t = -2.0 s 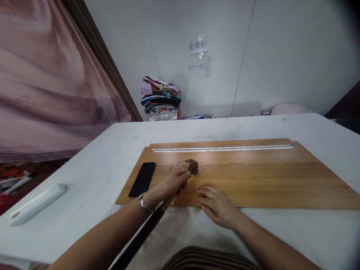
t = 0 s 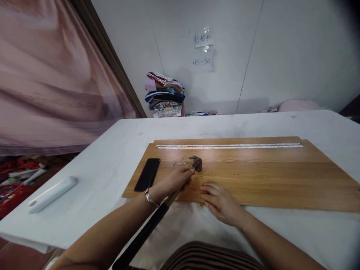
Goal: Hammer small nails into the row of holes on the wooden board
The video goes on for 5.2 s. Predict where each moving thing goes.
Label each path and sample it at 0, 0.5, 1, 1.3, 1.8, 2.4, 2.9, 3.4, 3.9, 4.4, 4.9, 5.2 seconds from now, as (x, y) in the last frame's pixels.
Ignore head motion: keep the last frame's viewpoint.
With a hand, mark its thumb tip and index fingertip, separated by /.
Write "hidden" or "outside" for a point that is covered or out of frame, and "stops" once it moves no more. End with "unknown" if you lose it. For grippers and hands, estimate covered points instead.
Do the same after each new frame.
claw hammer with yellow and black handle: (165, 207) (165, 206) (165, 205) (165, 194) (205, 171) (232, 187) (246, 200) (241, 206) (238, 201) (240, 203) (239, 202) (238, 201)
left hand: (196, 169)/(195, 176) (195, 170)/(193, 178) (196, 169)/(195, 177) (194, 156)/(192, 165) (204, 126)/(205, 134) (210, 142)/(213, 150) (187, 178)/(188, 182) (187, 180)/(188, 182) (189, 180)/(188, 184) stops
right hand: (208, 202)/(200, 198) (208, 202)/(199, 198) (208, 202)/(199, 198) (207, 198)/(200, 196) (207, 166)/(200, 161) (212, 161)/(209, 155) (219, 173)/(219, 173) (216, 179)/(210, 173) (213, 178)/(206, 170) stops

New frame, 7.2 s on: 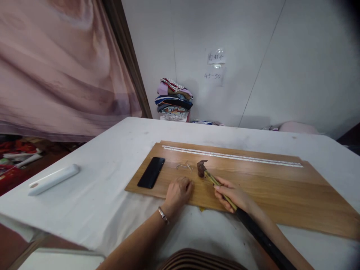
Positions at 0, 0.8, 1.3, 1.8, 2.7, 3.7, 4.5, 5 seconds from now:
right hand: (214, 187)/(209, 179) (215, 186)/(212, 184) (215, 186)/(212, 186) (216, 186)/(217, 189) (216, 187)/(215, 187) (215, 187)/(213, 187) stops

